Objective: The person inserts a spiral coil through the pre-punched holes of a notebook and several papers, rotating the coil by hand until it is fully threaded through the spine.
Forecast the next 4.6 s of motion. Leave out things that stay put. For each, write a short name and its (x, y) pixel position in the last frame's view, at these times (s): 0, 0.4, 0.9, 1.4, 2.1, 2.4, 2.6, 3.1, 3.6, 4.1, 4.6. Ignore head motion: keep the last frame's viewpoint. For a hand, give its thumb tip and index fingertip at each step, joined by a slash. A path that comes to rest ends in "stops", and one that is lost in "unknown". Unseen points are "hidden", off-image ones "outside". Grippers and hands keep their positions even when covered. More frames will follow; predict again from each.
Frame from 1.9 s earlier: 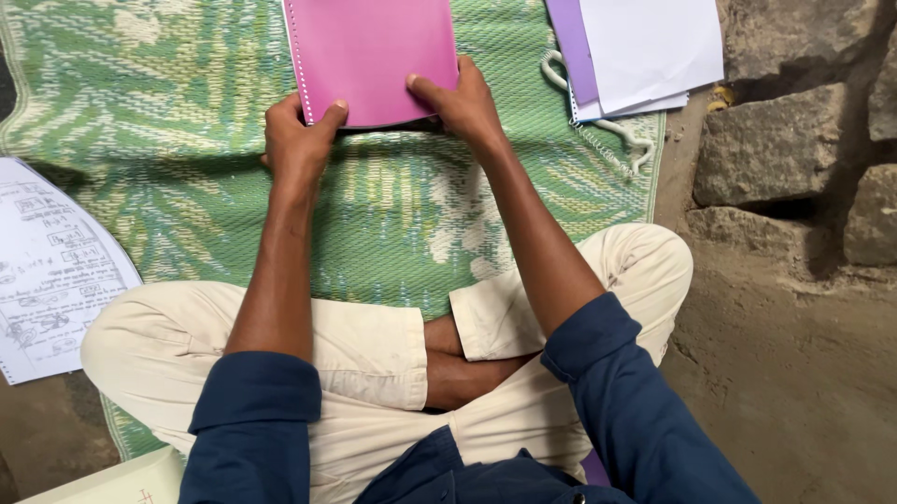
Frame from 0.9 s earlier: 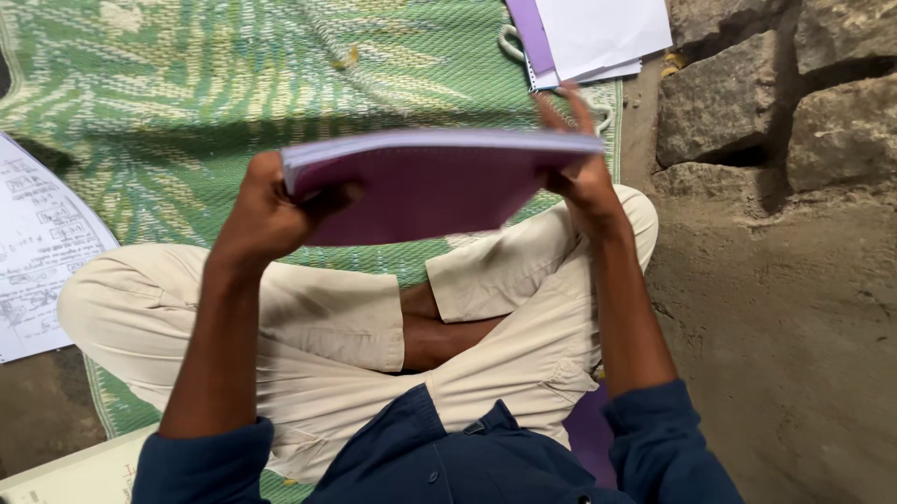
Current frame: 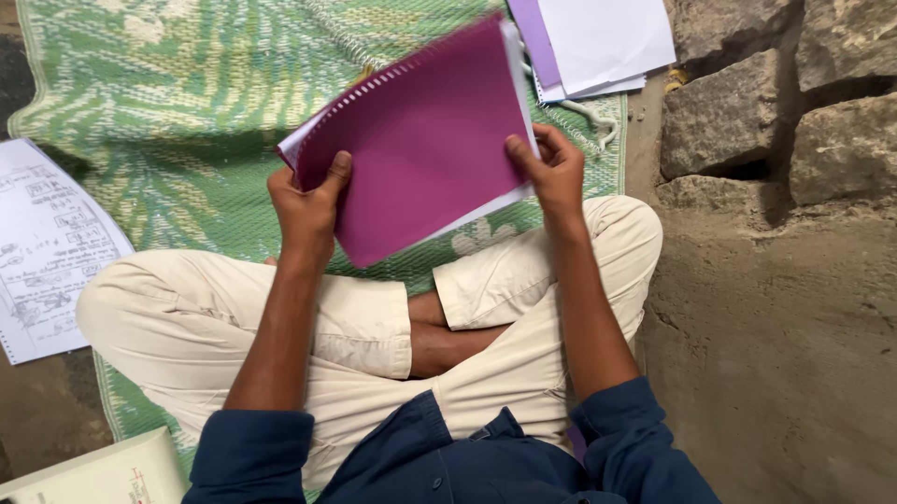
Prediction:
magenta punched front cover: (413, 147) (414, 143) (401, 134) (283, 95) stops
stack of punched white pages: (512, 126) (481, 167) (465, 177) (442, 148) (426, 123) (423, 98) (413, 132) (412, 131) (418, 154) (385, 111) (433, 140)
single punched white sheet: hidden hidden (465, 177) (444, 149) (477, 158) (464, 153) (468, 142) (474, 144) (534, 136) (610, 142) (441, 121)
left hand: (345, 160)/(344, 161) (356, 192)/(305, 174) (318, 161)/(306, 164) (228, 134)/(185, 92) (426, 184)/(409, 154) (415, 173)/(401, 174) (393, 153)/(377, 154) (395, 150)/(394, 171) (408, 169)/(405, 156) (336, 133)/(338, 124) (395, 158)/(396, 150)
right hand: (515, 144)/(516, 132) (485, 164)/(488, 164) (494, 153)/(492, 147) (505, 158)/(523, 131) (492, 182)/(517, 164) (496, 176)/(512, 172) (505, 171)/(508, 177) (526, 170)/(522, 168) (594, 183)/(589, 144) (676, 132)/(666, 137) (502, 152)/(492, 149)

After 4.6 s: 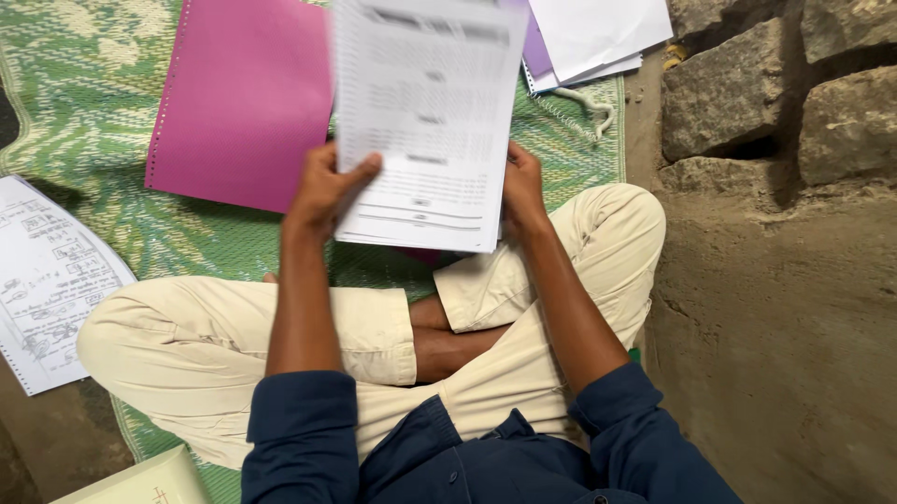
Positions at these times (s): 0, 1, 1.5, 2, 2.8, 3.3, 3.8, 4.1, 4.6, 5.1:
magenta punched back cover: (423, 255) (423, 255) (423, 255) (423, 255) (394, 271) (409, 122) (391, 203) (425, 167) (389, 171) (437, 198)
stack of punched white pages: (418, 140) (430, 151) (413, 140) (385, 146) (416, 167) (413, 151) (420, 203) (419, 185) (422, 172) (432, 235)
single punched white sheet: (425, 119) (437, 148) (580, 119) (423, 154) (420, 162) (414, 175) (434, 180) (447, 184) (442, 178) (428, 186)
left hand: (379, 162)/(380, 153) (390, 171)/(383, 159) (367, 163)/(365, 157) (323, 122)/(361, 156) (396, 174)/(384, 157) (373, 196)/(364, 171) (379, 224)/(374, 178) (375, 205)/(367, 172) (370, 185)/(378, 169) (326, 222)/(344, 204)
right hand: (491, 147)/(481, 144) (474, 161)/(471, 155) (578, 152)/(584, 152) (468, 167)/(464, 175) (470, 161)/(499, 148) (461, 183)/(468, 151) (464, 177)/(440, 173) (446, 196)/(445, 176) (431, 192)/(436, 169) (466, 180)/(522, 70)

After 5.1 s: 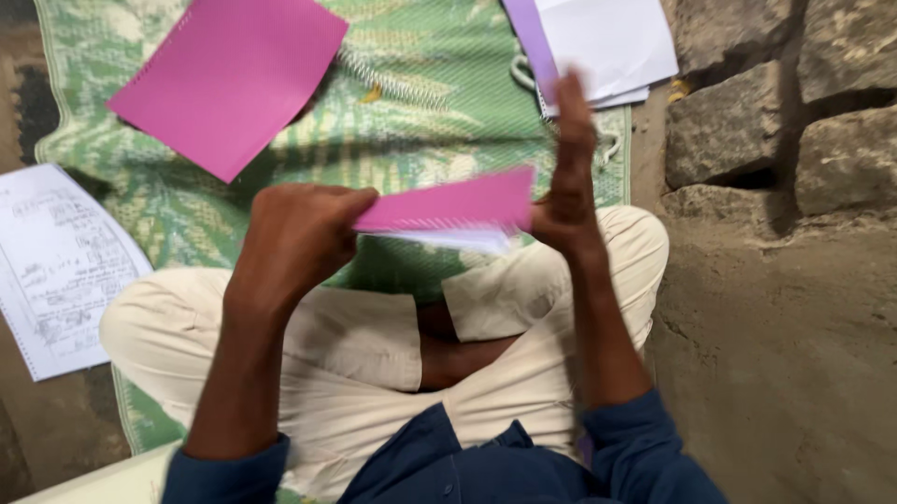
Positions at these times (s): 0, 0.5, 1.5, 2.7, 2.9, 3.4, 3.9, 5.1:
magenta punched front cover: (230, 78) (230, 78) (230, 78) (221, 66) (292, 89) (413, 198) (438, 214) (437, 221)
magenta punched back cover: (455, 203) (426, 156) (424, 156) (421, 121) (412, 127) (448, 121) hidden (317, 188)
stack of punched white pages: (448, 238) (428, 192) (424, 176) (414, 193) (413, 196) (502, 215) (437, 140) (401, 158)
single punched white sheet: (444, 200) (429, 206) (425, 188) (414, 193) (413, 196) hidden hidden hidden
left hand: (352, 223)/(370, 208) (363, 217)/(355, 175) (374, 203)/(368, 178) (204, 145)/(218, 149) (247, 160)/(247, 161) (337, 239)/(352, 233) (435, 294)/(408, 221) (350, 229)/(344, 196)
right hand: (481, 191)/(535, 94) (507, 202)/(505, 194) (480, 201)/(484, 182) (479, 179)/(482, 177) (497, 150)/(485, 183) (483, 177)/(485, 170) (484, 190)/(482, 184) (463, 217)/(461, 199)

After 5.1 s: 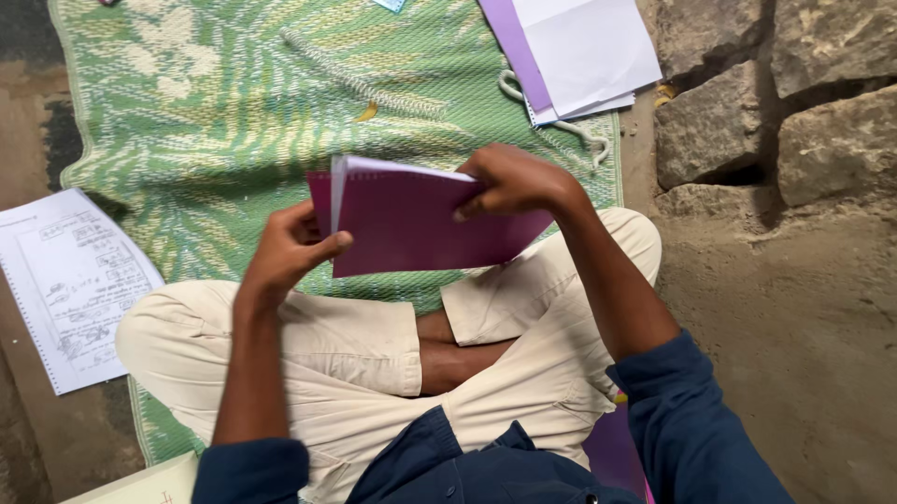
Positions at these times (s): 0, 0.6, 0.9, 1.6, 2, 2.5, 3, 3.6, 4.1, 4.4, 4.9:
magenta punched front cover: (428, 221) (424, 211) (417, 211) (444, 211) (441, 197) (447, 200) (449, 202) (418, 221) (396, 248) (390, 234) (389, 232)
magenta punched back cover: (320, 199) (320, 192) (464, 136) (446, 195) (449, 174) (458, 179) (482, 176) (360, 163) hidden hidden hidden
stack of punched white pages: (399, 168) (465, 158) (514, 163) (447, 204) (442, 184) (446, 191) (449, 191) (415, 173) (422, 193) (425, 187) (434, 183)
white spiral binding coil: (362, 88) (362, 88) (362, 88) (362, 88) (362, 88) (362, 88) (362, 88) (362, 88) (362, 88) (374, 79) (418, 74)
left hand: (352, 237)/(346, 207) (369, 213)/(366, 208) (373, 218)/(366, 208) (383, 225)/(387, 203) (381, 212)/(384, 186) (386, 215)/(387, 189) (390, 216)/(395, 195) (350, 208)/(298, 142) (426, 207)/(414, 197) (434, 199)/(418, 193) (436, 201)/(422, 185)
right hand: (461, 222)/(459, 205) (511, 187)/(513, 175) (470, 202)/(475, 185) (519, 189)/(500, 192) (502, 207)/(496, 187) (510, 203)/(507, 186) (521, 182)/(512, 178) (489, 228)/(486, 210) (453, 247)/(454, 240) (466, 121)/(470, 120) (508, 120)/(517, 101)

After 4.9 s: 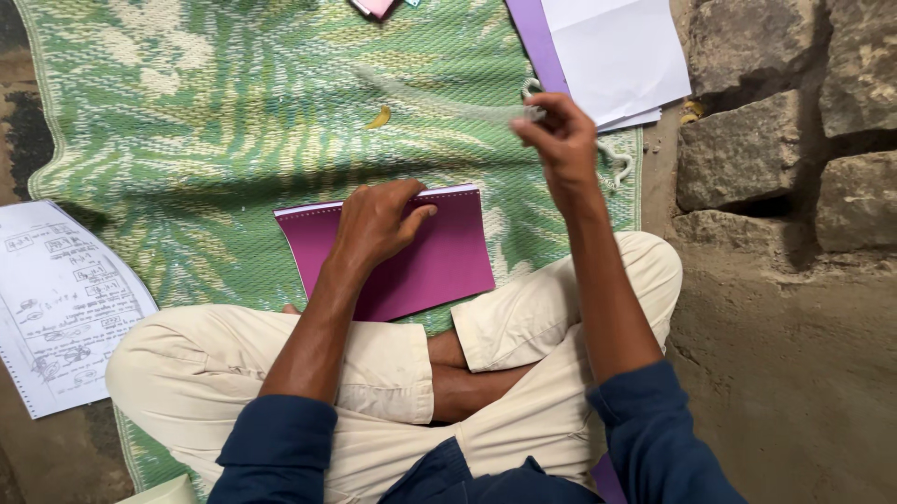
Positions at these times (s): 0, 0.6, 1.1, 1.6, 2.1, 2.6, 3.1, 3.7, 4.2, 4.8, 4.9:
magenta punched front cover: (392, 255) (388, 257) (382, 262) (384, 261) (384, 261) (386, 260) (387, 260) (389, 262) (389, 263) (317, 329) (417, 487)
stack of punched white pages: (435, 190) (336, 203) (334, 205) (338, 207) (368, 198) (370, 199) (370, 200) (374, 199) (363, 202) (150, 288) (159, 383)
white spiral binding coil: (451, 105) (537, 185) (494, 204) (492, 204) (499, 203) (501, 198) (500, 199) (505, 202) (497, 209) (600, 406) (563, 426)
left hand: (437, 210)/(421, 191) (437, 201)/(416, 203) (438, 203)/(415, 202) (445, 214)/(439, 192) (472, 213)/(466, 202) (471, 215)/(465, 204) (472, 216)/(467, 199) (474, 223)/(468, 199) (455, 219)/(440, 207) (441, 386)/(403, 363) (434, 456)/(395, 429)
right hand: (517, 125)/(527, 104) (511, 184)/(507, 162) (476, 197)/(475, 180) (478, 195)/(477, 180) (478, 208)/(478, 190) (480, 212)/(474, 191) (481, 208)/(476, 194) (478, 207)/(477, 194) (469, 224)/(477, 200) (499, 352)/(484, 324) (492, 399)/(478, 379)

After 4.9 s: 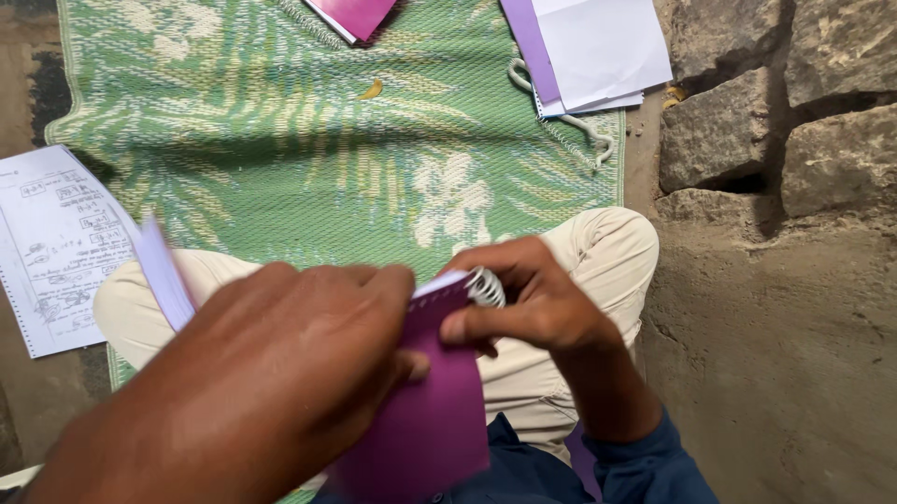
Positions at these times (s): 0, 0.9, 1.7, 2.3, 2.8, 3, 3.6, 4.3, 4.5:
magenta punched front cover: (385, 399) (353, 402) (335, 405) (330, 409) (330, 412) (330, 412) (327, 412) (322, 411) (319, 409)
magenta punched back cover: hidden (196, 379) (169, 387) (167, 394) (169, 397) (167, 398) (164, 399) (162, 399) (155, 395)
stack of punched white pages: (168, 280) (257, 352) (241, 356) (229, 363) (228, 364) stops
white spiral binding coil: (486, 288) (480, 291) (468, 295) (464, 299) (451, 293) (458, 300) (454, 296) (446, 304) (440, 322)
left hand: (402, 372)/(369, 348) (427, 317)/(414, 305) (412, 312)/(409, 308) (412, 315)/(411, 309) (409, 322)/(411, 307) (408, 321)/(412, 303) (406, 323)/(409, 310) (404, 327)/(404, 308) (402, 335)/(400, 319)
right hand: (457, 329)/(447, 316) (449, 293)/(438, 280) (434, 308)/(425, 285) (427, 306)/(415, 286) (415, 311)/(415, 287) (420, 295)/(414, 289) (416, 313)/(417, 291) (416, 325)/(417, 294) (419, 341)/(420, 319)

